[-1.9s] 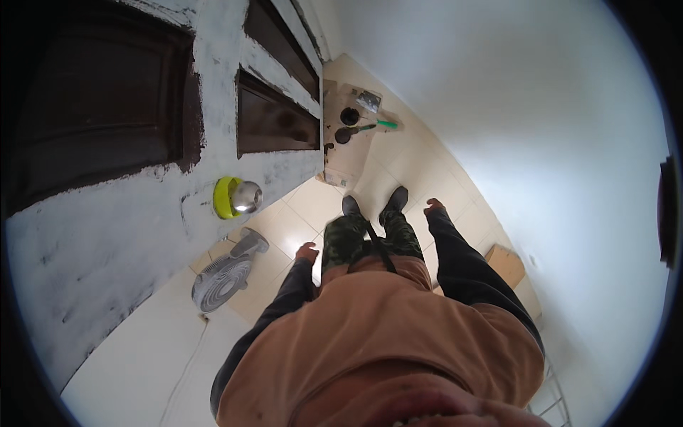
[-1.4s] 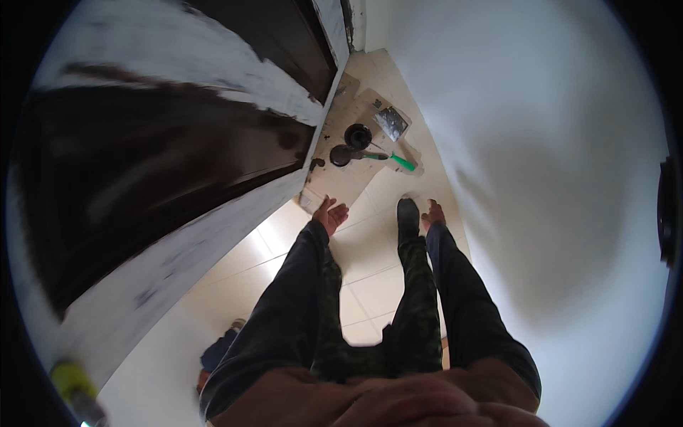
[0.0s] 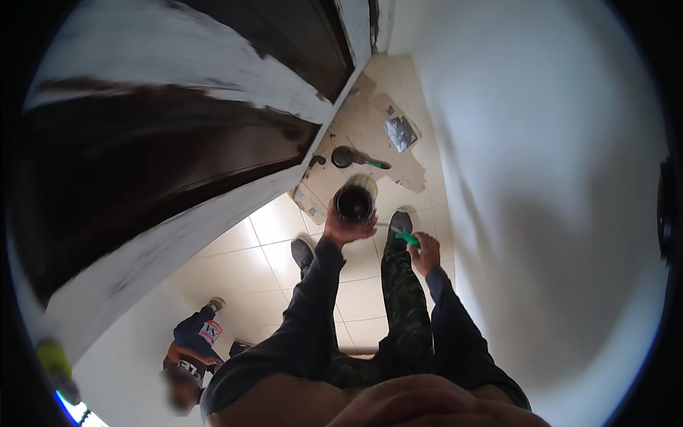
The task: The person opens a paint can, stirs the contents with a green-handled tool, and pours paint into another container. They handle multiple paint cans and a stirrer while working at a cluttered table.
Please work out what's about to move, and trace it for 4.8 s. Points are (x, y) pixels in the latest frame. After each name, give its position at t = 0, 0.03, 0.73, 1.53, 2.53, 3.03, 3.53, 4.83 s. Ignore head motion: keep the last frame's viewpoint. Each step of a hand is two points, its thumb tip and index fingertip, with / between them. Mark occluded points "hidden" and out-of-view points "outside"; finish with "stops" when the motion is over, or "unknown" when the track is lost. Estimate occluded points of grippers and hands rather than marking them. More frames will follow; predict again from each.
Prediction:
open can of dark paint: (354, 203) (350, 211) (181, 328) (78, 158) outside outside outside outside
green-handled paint roller: (404, 237) (403, 244) (257, 359) (120, 240) (139, 44) outside outside outside
left hand: (341, 187)/(370, 195) (335, 197)/(365, 205) (177, 317)/(201, 320) (80, 149)/(97, 152) outside outside outside outside
right hand: (410, 245)/(414, 235) (409, 252)/(413, 242) (276, 363)/(276, 350) (136, 258)/(138, 232) (135, 89)/(167, 53) outside outside outside

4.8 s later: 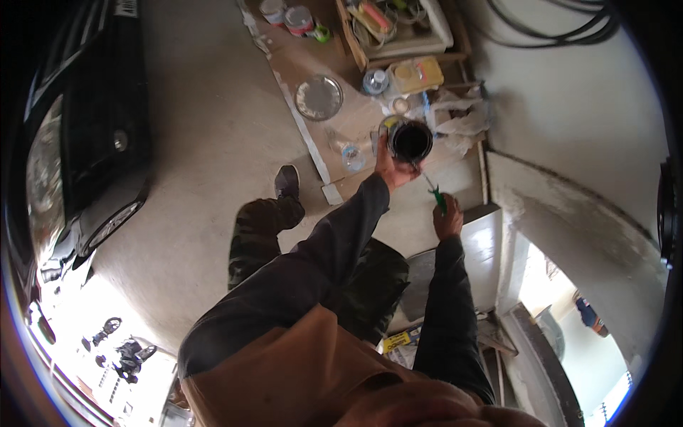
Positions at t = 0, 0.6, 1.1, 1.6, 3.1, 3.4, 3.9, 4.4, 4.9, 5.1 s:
open can of dark paint: (407, 141) (389, 127) (379, 126) (372, 123) stops
green-handled paint roller: (437, 194) (419, 163) (407, 154) (399, 148) (397, 158) stops
clear plastic bottle with blue label: (350, 155) (350, 155) (350, 155) (350, 155) (374, 129) (370, 62) (354, 64) (355, 70) (345, 67) (345, 67)
left hand: (382, 134)/(413, 138) (374, 126)/(394, 123) (363, 124)/(386, 121) (381, 162)/(386, 171) (251, 18)/(250, 5) (256, 11)/outside (275, 14)/outside outside outside outside
right hand: (439, 207)/(442, 194) (417, 170)/(421, 161) (407, 162)/(410, 153) (398, 156)/(402, 147) (366, 148)/(389, 112) (359, 72)/(386, 50) (345, 72)/(369, 55) (350, 78)/(372, 64) (338, 84)/(369, 78) (335, 84)/(365, 76)

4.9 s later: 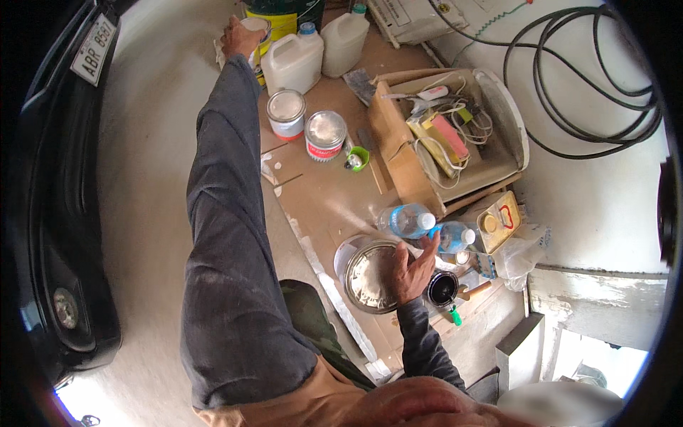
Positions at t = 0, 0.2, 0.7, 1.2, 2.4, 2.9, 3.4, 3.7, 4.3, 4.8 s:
white and yellow paint can: (254, 35) (255, 35) (212, 45) (313, 174) (332, 180) stops
yellow paint can with gold lid: (259, 73) (259, 73) (259, 73) (259, 73) (252, 70) (241, 82) (229, 135) (294, 231) (429, 393) (419, 342)
left hand: (265, 33)/(232, 17) (270, 37)/(231, 20) (224, 39)/(180, 22) (313, 190)/(299, 134) (255, 74)/(237, 47) (246, 82)/(219, 73) (228, 133)/(197, 110) (279, 243)/(258, 166) (402, 396)/(449, 377) (391, 339)/(427, 330)
right hand: (399, 245)/(439, 232) (395, 247)/(436, 231) (395, 245)/(434, 229) (394, 243)/(434, 227) (397, 249)/(432, 235) (391, 249)/(427, 234) (393, 243)/(427, 229) (401, 237)/(425, 225) (468, 310)/(471, 292) (487, 302)/(489, 291)

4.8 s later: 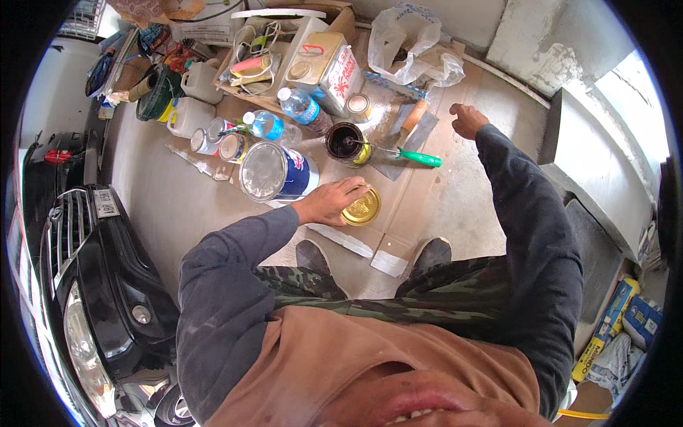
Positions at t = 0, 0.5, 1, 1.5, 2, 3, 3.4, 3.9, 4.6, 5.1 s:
white plastic bag: (413, 47) (414, 47) (409, 50) (409, 48) (409, 48) (410, 55) (418, 50) (422, 76) stops
flat metal hinge plate with holes: hidden hidden hidden hidden hidden hidden (418, 51) (406, 44) (395, 145) (377, 168)
left hand: (347, 220)/(369, 188) (339, 223)/(360, 182) (344, 225)/(358, 186) (344, 224)/(359, 186) (346, 224)/(361, 186) (343, 221)/(353, 186) (343, 218)/(353, 185) (367, 66)/(384, 74) (377, 134)/(373, 112) (361, 206)/(351, 174)
right hand: (456, 121)/(452, 111) (426, 78)/(418, 73) (430, 67)/(430, 64) (422, 132)/(412, 124) (424, 102)/(411, 88) (427, 55)/(428, 53) (435, 43)/(436, 40) (437, 40)/(431, 28) (397, 147)/(387, 146) (383, 176)/(387, 165)

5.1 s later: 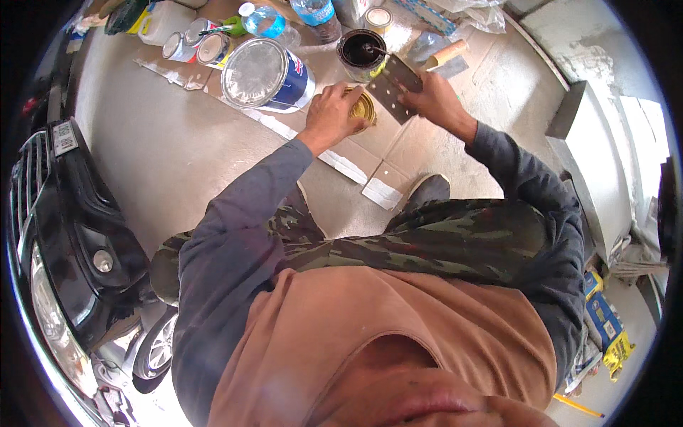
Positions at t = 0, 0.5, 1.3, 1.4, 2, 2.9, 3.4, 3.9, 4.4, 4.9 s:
flat metal hinge plate with holes: (395, 88) (411, 97) (406, 85) (405, 97) (396, 109) (402, 101) (397, 98) (396, 101) stops
left hand: (365, 126)/(360, 88) (349, 122)/(339, 79) (350, 126)/(344, 88) (358, 134)/(355, 94) (369, 136)/(374, 106) (378, 128)/(380, 97) (370, 128)/(369, 96) (366, 128)/(370, 101) (369, 132)/(374, 105) (369, 131)/(369, 100)
right hand: (402, 97)/(406, 86) (414, 101)/(414, 95) (400, 84)/(399, 73) (400, 99)/(405, 88) (394, 104)/(398, 96) (400, 93)/(407, 88) (397, 94)/(398, 86) stops

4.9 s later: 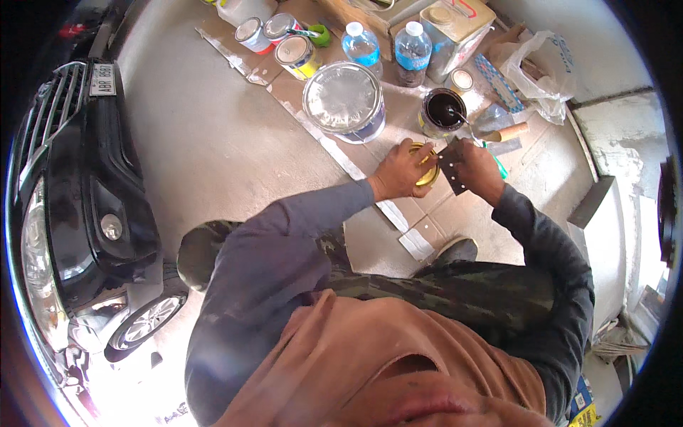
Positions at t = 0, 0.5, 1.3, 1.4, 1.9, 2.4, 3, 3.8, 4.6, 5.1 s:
flat metal hinge plate with holes: (452, 167) (454, 162) (450, 162) (445, 160) (441, 158) (449, 162) (443, 158) (452, 162) (464, 162) (449, 152)

